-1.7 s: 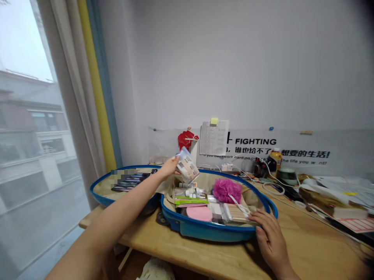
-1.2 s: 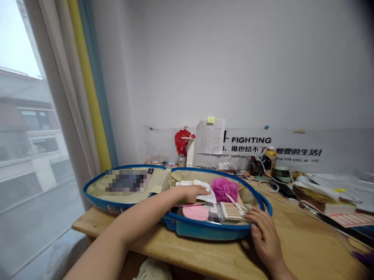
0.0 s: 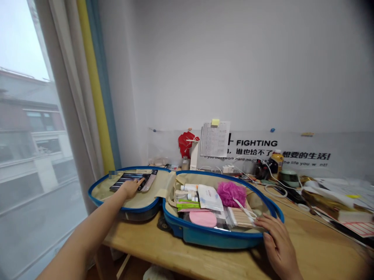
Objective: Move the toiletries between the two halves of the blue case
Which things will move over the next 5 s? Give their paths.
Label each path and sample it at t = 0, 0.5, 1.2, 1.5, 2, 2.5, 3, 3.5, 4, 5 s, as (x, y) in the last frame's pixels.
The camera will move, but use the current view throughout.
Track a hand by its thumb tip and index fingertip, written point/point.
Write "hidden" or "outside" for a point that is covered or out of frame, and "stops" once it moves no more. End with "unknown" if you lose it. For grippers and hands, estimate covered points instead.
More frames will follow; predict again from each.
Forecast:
blue hard-shell case: (174, 203) (174, 203) (174, 203) (174, 203) (172, 204) (195, 208) (219, 210) stops
pack of dark toothbrushes: (133, 182) (160, 166) (192, 199) (192, 199) (192, 200) (192, 200) (240, 206) (242, 205) (248, 195) (166, 190)
left hand: (137, 192)/(143, 180) (148, 174)/(156, 165) (171, 203)/(186, 193) (174, 194)/(183, 189) (137, 211)/(138, 211) (166, 218)/(168, 218) (199, 227)/(202, 225) (146, 216)/(149, 204) stops
right hand: (263, 233)/(255, 224) (263, 232)/(255, 224) (264, 232)/(256, 224) (264, 231)/(255, 224) (261, 236)/(257, 230) (299, 229)/(299, 238) (259, 215)/(257, 205) (252, 207)/(257, 204) (263, 193)/(262, 186) (176, 189)/(174, 181)

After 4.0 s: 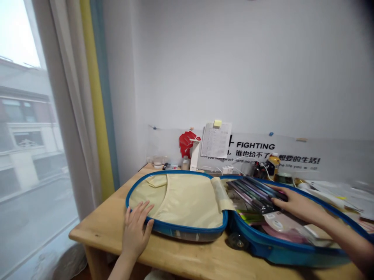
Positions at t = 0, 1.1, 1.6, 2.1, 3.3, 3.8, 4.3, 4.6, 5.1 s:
white sachet packet: (221, 200) (221, 200) hidden hidden (152, 207) (160, 207) stops
pack of dark toothbrushes: (257, 198) (170, 191) (174, 192) stops
pink bath pouf: (288, 201) (288, 201) (288, 201) (288, 201) (288, 201) (288, 201) (278, 191) (272, 185) (163, 178)
left hand: (151, 219)/(153, 207) (151, 219)/(153, 208) (151, 219)/(152, 208) (150, 218)/(151, 208) (150, 218)/(149, 200) (150, 218)/(151, 201) (150, 218)/(151, 202) (150, 218)/(151, 203) (151, 218)/(152, 206)
right hand: (269, 195)/(267, 188) (180, 190)/(177, 181) (209, 176)/(210, 172) unknown

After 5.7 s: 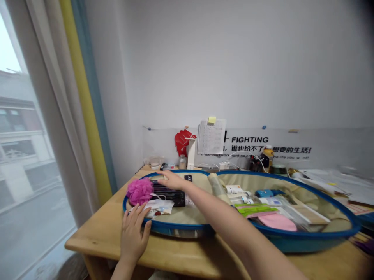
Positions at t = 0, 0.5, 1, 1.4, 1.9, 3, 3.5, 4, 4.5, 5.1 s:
green and pink slim packet: (258, 213) (258, 213) (258, 213) (257, 213) (226, 188) (193, 211) stops
green slim packet: (254, 209) (254, 209) (254, 209) (254, 209) (254, 209) (254, 209) (255, 209) (250, 190) (190, 209) (198, 211)
right hand: (157, 180)/(157, 176) (237, 190)/(239, 189) (265, 217)/(254, 207) (263, 214)/(261, 216) (231, 190)/(221, 188) (263, 211)/(253, 208) (259, 210)/(253, 211) (246, 194)/(241, 193) (192, 209)/(184, 209) (207, 188)/(206, 186)

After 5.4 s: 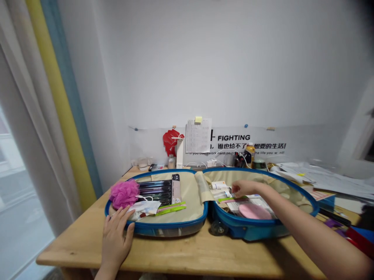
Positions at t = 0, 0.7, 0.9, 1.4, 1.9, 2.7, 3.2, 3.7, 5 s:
green slim packet: (226, 199) (230, 192) (211, 183) (167, 207) (166, 207) (169, 205) stops
clear bottle with white cap: hidden (226, 196) (226, 196) (226, 196) (226, 196) (221, 195) (185, 196) hidden (167, 208)
cream white bottle: hidden hidden hidden (220, 191) (220, 191) (220, 191) (220, 191) (220, 191) (206, 169)
right hand: (228, 193)/(232, 193) (237, 193)/(239, 192) (221, 187)/(216, 184) (176, 213)/(171, 209) (175, 213)/(170, 209) (219, 195)/(221, 192) (192, 197)/(189, 192) unknown

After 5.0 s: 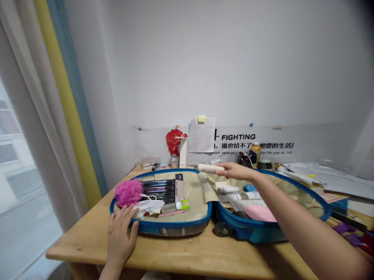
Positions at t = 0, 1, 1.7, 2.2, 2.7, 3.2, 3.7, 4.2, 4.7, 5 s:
cream white bottle: (210, 169) (173, 201) stops
small clear bottle with white cap: (231, 198) (231, 198) (226, 180) (186, 187) (180, 198) stops
small white box with orange mark: (223, 184) (223, 184) (223, 184) (223, 184) (223, 184) (223, 184) (223, 184) (223, 184) (220, 184) (219, 165)
right hand: (215, 174)/(214, 175) (199, 177)/(199, 174) (222, 183)/(224, 180) (184, 189)/(185, 185) (180, 195)/(180, 192) (217, 180)/(218, 178) (225, 191)/(226, 190) (228, 188)/(229, 186) (220, 184)/(222, 182) (220, 170)/(221, 170)

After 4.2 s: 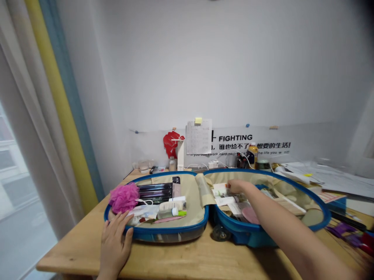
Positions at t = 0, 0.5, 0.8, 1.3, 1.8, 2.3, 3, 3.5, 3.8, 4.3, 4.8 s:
small white box with orange mark: (220, 188) (218, 186) (215, 167) (177, 193) stops
pale translucent bottle with white cap: (222, 193) (222, 193) (222, 193) (222, 193) (222, 193) (219, 192) (213, 164) (148, 198) (145, 201) (151, 201) (151, 201)
right hand: (226, 190)/(227, 188) (218, 186)/(220, 184) (217, 172)/(218, 172) (177, 189)/(179, 188) (213, 180)/(214, 178) (219, 193)/(220, 190) (218, 172)/(215, 168) (154, 199)/(155, 194) (151, 207)/(149, 197) (197, 175)/(197, 175) unknown

